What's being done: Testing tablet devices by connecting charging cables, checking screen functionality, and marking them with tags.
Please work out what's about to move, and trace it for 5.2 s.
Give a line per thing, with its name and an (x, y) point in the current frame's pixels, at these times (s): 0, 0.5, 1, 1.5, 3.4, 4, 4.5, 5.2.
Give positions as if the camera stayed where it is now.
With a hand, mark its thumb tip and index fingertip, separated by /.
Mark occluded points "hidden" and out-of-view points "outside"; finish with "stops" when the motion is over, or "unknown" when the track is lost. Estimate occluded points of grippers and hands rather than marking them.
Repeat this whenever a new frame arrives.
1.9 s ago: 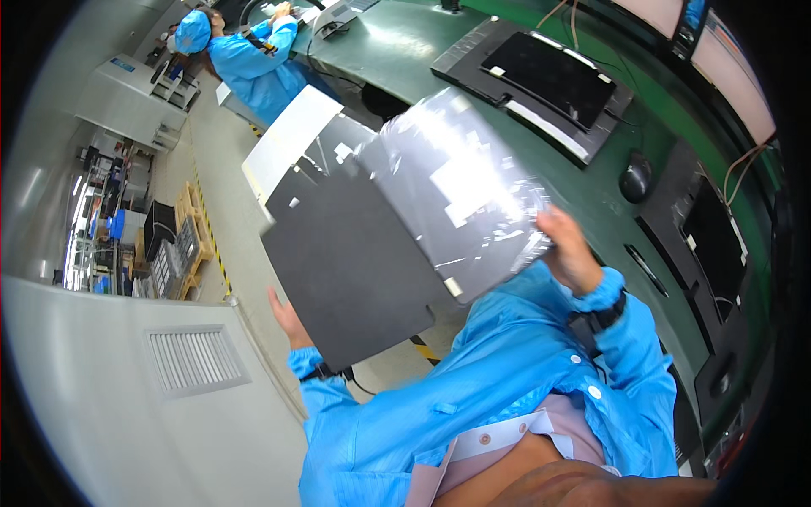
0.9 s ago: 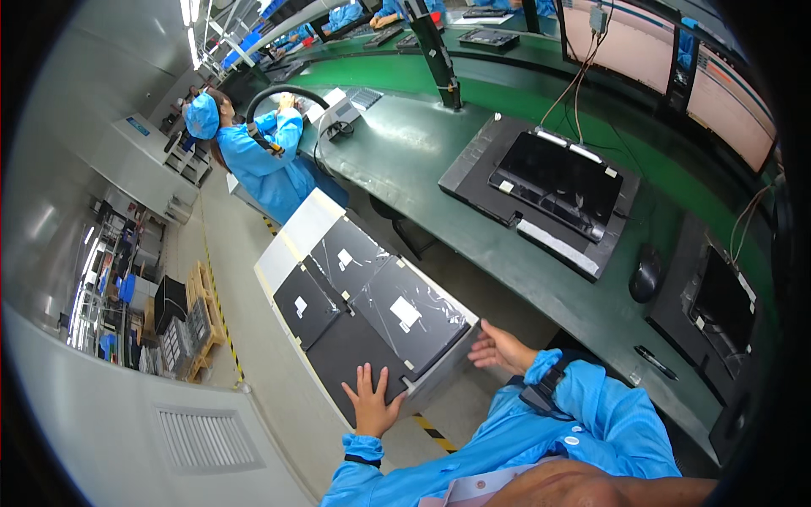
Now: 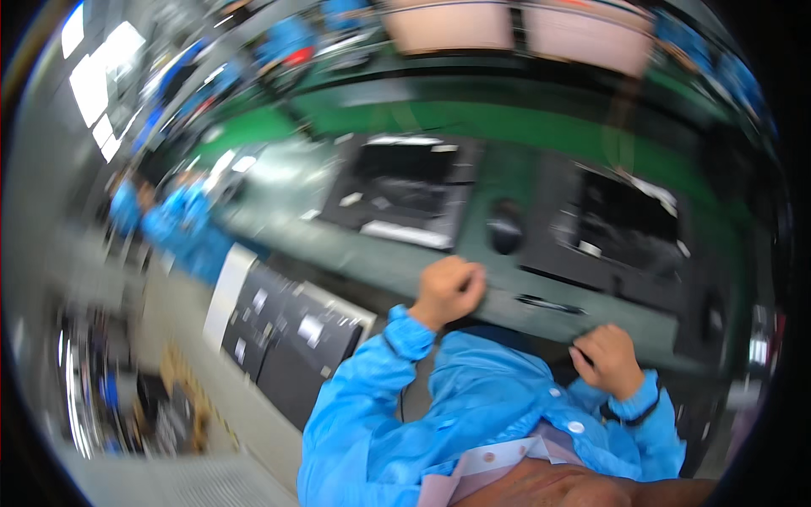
left hand: (479, 274)/(477, 273) (508, 272)/(499, 281) (492, 267)/(482, 279) (495, 261)/(483, 274) (511, 271)/(504, 279) (501, 265)/(493, 276) (497, 264)/(491, 274) (557, 300)/(557, 286)
right hand: (576, 353)/(581, 346) (589, 335)/(597, 329) (585, 337)/(593, 336) (587, 333)/(594, 333) (629, 482)/(678, 408) unknown

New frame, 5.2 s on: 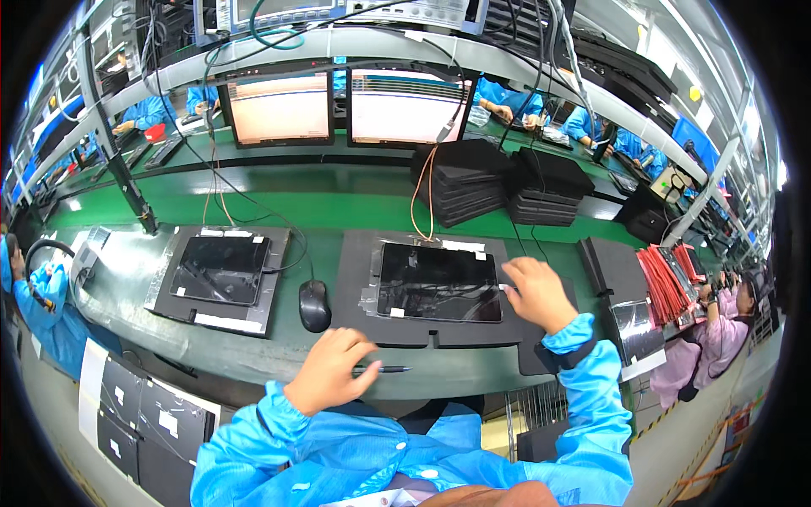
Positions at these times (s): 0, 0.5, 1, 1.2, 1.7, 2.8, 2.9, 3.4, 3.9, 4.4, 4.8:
gray tablet in plastic film: (438, 283) (443, 283) (315, 261) (262, 351) (287, 395) (160, 476) (164, 483) (169, 480) (175, 476) stops
gray tablet in plastic film: (636, 330) (636, 330) (636, 330) (636, 330) (636, 330) (636, 330) (636, 330) (636, 330) (632, 323) (572, 308) (335, 372)
black pen: (390, 369) (390, 369) (390, 369) (379, 365) (395, 385) (375, 346) (382, 353) (396, 353) stops
black charging cable: (518, 280) (514, 279) (535, 313) stops
left hand: (373, 362)/(369, 350) (446, 335)/(449, 289) (330, 328)/(326, 305) (256, 376)/(255, 357) (294, 412)/(297, 397) (163, 488)/(167, 482) (164, 495)/(167, 489) (203, 453)/(175, 447) (199, 446)/(176, 439) (355, 410)/(374, 372) (309, 396)/(331, 387)
right hand: (510, 285)/(509, 265) (512, 286)/(514, 278) (449, 352)/(450, 335) (390, 377)/(389, 363) (372, 397)/(375, 389) (405, 363)/(406, 345) (402, 366)/(405, 346) (510, 362)/(522, 351) (619, 346)/(631, 333) (575, 366)/(576, 355) (531, 336)/(551, 314)

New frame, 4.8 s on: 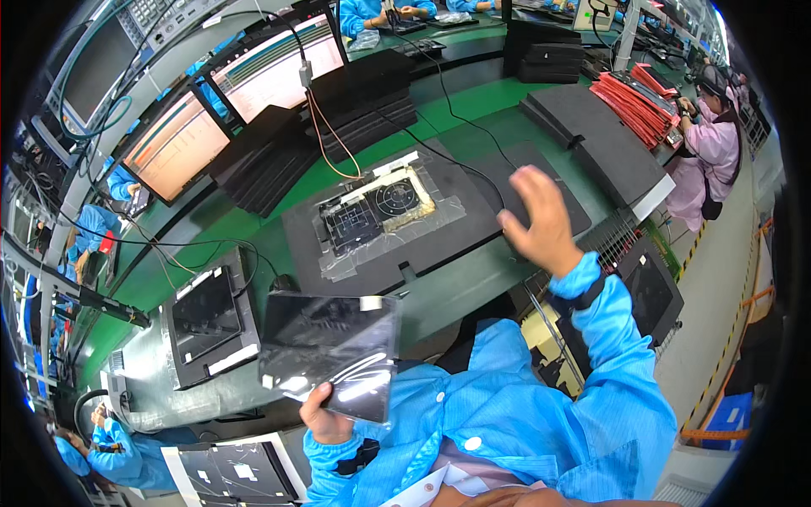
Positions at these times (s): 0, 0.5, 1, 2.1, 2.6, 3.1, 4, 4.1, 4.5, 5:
gray tablet in plastic film: (329, 354) (304, 361) (292, 351) (307, 329) (373, 266) (392, 222) (388, 214) (389, 214) (380, 217) (339, 233)
black charging cable: (494, 190) (494, 190) (500, 225) (439, 263) (464, 200) (478, 163) stops
black charging cable: (251, 279) (251, 279) (251, 279) (251, 279) (251, 279) (251, 279) (251, 279) (251, 279) (251, 279) (239, 290)
left hand: (323, 388)/(338, 369) (319, 390)/(318, 366) (308, 384)/(305, 357) (322, 363)/(319, 339) (407, 360)/(399, 341) (379, 301)/(332, 237) (363, 275)/(337, 236) (364, 275)/(338, 236) (324, 314)/(303, 288) (251, 338)/(213, 329)
right hand: (507, 220)/(515, 188) (529, 208)/(533, 184) (512, 235)/(510, 223) (389, 325)/(383, 315) (451, 253)/(435, 244) (460, 198)/(448, 199) (457, 228)/(454, 202) (457, 228)/(454, 203) (443, 226)/(442, 193) (244, 293)/(239, 285)

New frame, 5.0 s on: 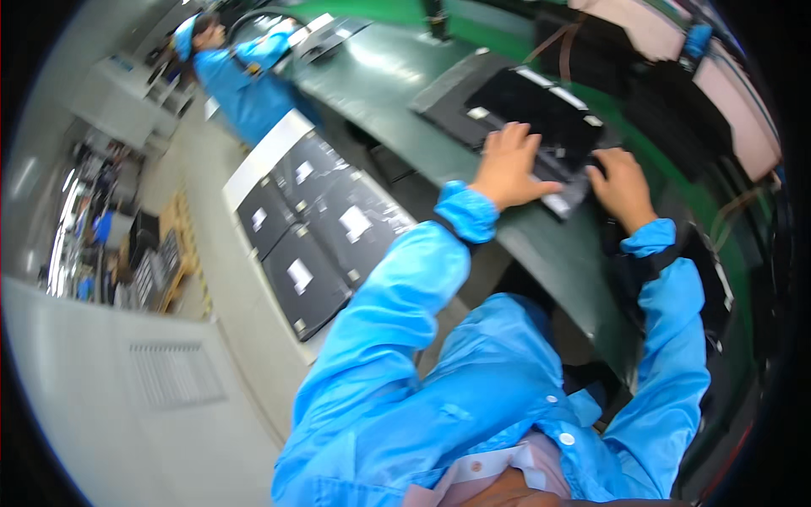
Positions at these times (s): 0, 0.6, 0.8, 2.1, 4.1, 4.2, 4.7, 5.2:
gray tablet in plastic film: (535, 117) (525, 92) (490, 174) (593, 300) (315, 236) (317, 237) (283, 275) (261, 311)
black pen: (628, 321) (628, 321) (629, 320) (612, 370) (633, 324) stops
black notched foam sheet: hidden hidden hidden hidden hidden (656, 103) (390, 235) (340, 272)
black charging cable: (596, 158) hidden hidden (612, 175) stops
left hand: (553, 189)/(535, 136) (488, 137)/(494, 117) (453, 199)/(460, 177) (560, 318)/(568, 299) (296, 244)/(307, 236) (296, 245)/(306, 236) (260, 284)/(269, 275) (242, 332)/(251, 319)
right hand: (599, 168)/(602, 157) (644, 227)/(661, 206) (636, 330)/(649, 325) (605, 358)/(607, 344) unknown

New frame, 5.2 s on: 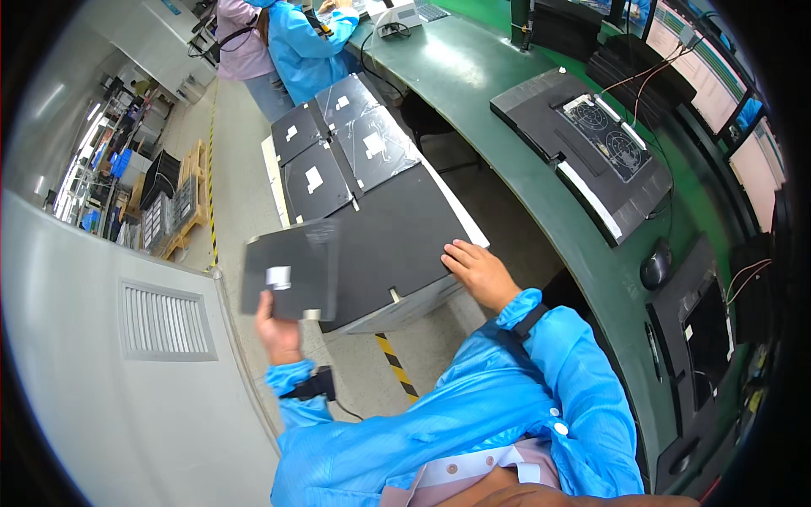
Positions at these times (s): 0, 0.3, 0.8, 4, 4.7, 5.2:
gray tablet in plastic film: (290, 273) (407, 245) (401, 231) stops
black notched foam sheet: (387, 247) (337, 264) stops
left hand: (263, 291)/(274, 278) (374, 231)/(386, 229) (391, 223)/(350, 207) (607, 290)/(606, 293) (600, 278)/(597, 281) (601, 278)/(598, 279)
right hand: (455, 276)/(444, 257) (503, 309)/(505, 288) (590, 381)/(597, 365) (744, 365)/(749, 360) unknown

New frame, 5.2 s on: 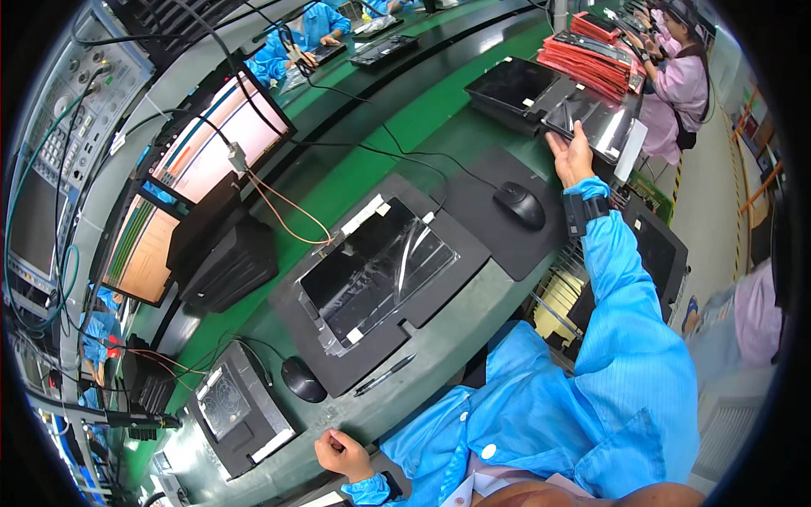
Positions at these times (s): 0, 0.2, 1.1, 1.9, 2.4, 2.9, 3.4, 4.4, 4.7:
gray tablet in plastic film: (589, 120) (586, 127) (386, 345) (287, 499) (257, 471) (256, 471) (272, 473) (222, 422) (223, 422)
black notched foam sheet: (554, 98) (560, 123) (560, 123) (560, 123) (560, 123) (560, 123) hidden hidden hidden
black charging cable: hidden hidden (262, 373) (262, 373) (274, 377) (255, 455) (274, 452) (247, 364) (247, 364)
left hand: (332, 431)/(335, 433) (332, 431)/(334, 434) (330, 468)/(358, 412) outside/(292, 504) (279, 492)/(265, 483) (277, 492)/(265, 484) (294, 490)/(281, 478) (231, 423)/(232, 416) (243, 432)/(256, 426)
right hand: (573, 120)/(564, 123) (562, 145)/(566, 147) (471, 350)/(457, 360) (297, 396)/(283, 371) (279, 374)/(270, 368) (265, 455)/(256, 448) (284, 455)/(278, 451) (269, 427)/(241, 404) (271, 419)/(246, 402)

